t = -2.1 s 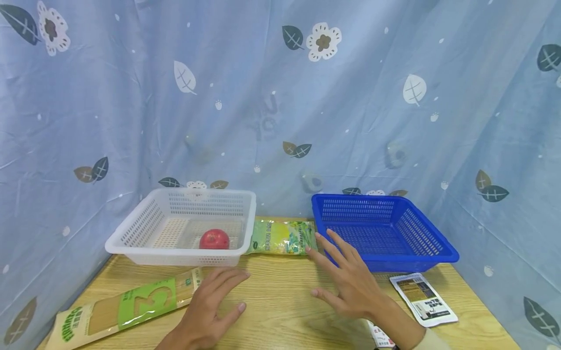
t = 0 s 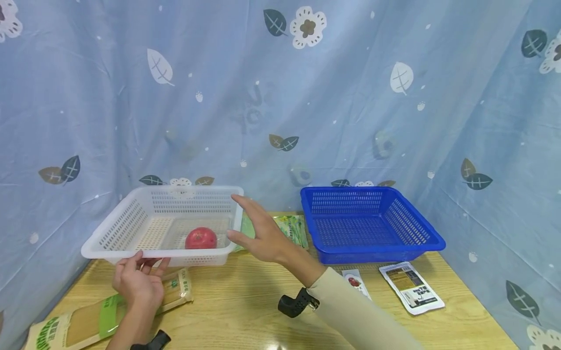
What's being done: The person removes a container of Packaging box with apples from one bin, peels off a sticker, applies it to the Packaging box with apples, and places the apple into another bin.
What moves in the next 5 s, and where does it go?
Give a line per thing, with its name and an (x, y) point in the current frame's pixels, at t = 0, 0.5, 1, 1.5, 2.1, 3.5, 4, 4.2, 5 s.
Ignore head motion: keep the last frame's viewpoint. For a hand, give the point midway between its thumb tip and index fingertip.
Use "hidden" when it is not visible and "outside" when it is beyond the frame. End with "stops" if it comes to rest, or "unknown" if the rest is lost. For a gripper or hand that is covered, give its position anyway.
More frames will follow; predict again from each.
clear plastic box with red apple: (199, 237) (199, 237) (199, 237) (199, 237) (187, 235) (188, 227) (194, 217) (198, 217) (236, 224)
right hand: (229, 213) (217, 207) (203, 212) (207, 221) (202, 226) (207, 209) (217, 200) (222, 200) (265, 208)

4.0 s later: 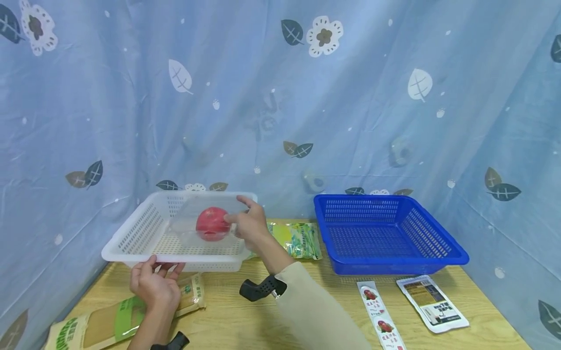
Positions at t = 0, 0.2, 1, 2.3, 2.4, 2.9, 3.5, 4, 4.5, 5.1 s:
clear plastic box with red apple: (209, 222) (213, 221) (251, 229) (293, 275) (294, 279) (290, 298) (288, 302) stops
left hand: (152, 258) (151, 257) (151, 257) (151, 258) (151, 257) (151, 258) (151, 257) (179, 264) (232, 282) (248, 290)
right hand: (231, 205) (236, 205) (279, 214) (321, 261) (322, 265) (314, 284) (313, 288) (339, 285) (362, 285) (371, 294)

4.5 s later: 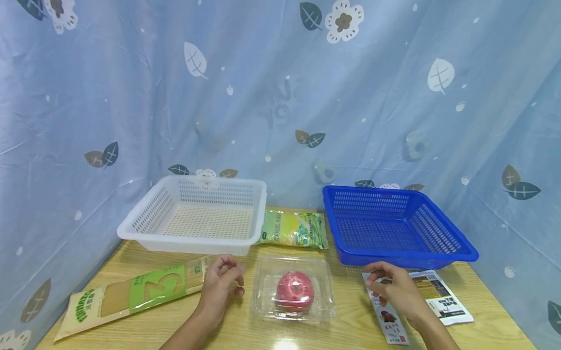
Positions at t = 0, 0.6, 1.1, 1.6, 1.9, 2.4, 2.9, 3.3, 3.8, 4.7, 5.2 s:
white fruit label sticker: (376, 291) (376, 291) (376, 291) (377, 287) (378, 286) (377, 283) (377, 282) (379, 281) (379, 277) (326, 271) (307, 276)
left hand: (241, 267) (256, 276) (262, 275) (262, 273) (262, 273) (262, 273) (262, 272) (261, 271) (261, 269) (266, 265) (266, 264)
right hand: (368, 277) (376, 286) (375, 285) (377, 286) (379, 286) (381, 278) (380, 276) (382, 272) (381, 268) (325, 264) (306, 271)

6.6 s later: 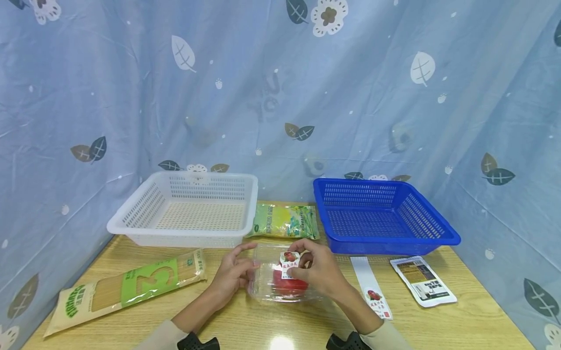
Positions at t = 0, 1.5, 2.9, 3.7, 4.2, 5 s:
right hand: (289, 265) (297, 261) (294, 262) (302, 258) (296, 269) (365, 220)

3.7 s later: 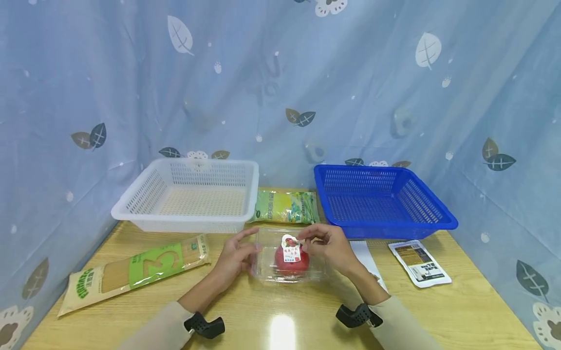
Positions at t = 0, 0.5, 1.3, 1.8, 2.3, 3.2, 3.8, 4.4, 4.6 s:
clear plastic box with red apple: (289, 257) (289, 258) (291, 260) (290, 259) (291, 258) (308, 226) (339, 203) (360, 195) (365, 199)
white fruit label sticker: (291, 249) (290, 249) (291, 250) (291, 250) (291, 250) (306, 218) (337, 194) (360, 185) (368, 189)
left hand: (259, 239) (259, 240) (261, 248) (262, 249) (261, 250) (274, 221) (306, 197) (333, 188) (342, 189)
right hand: (303, 243) (297, 254) (364, 207) (426, 209) (438, 229) stops

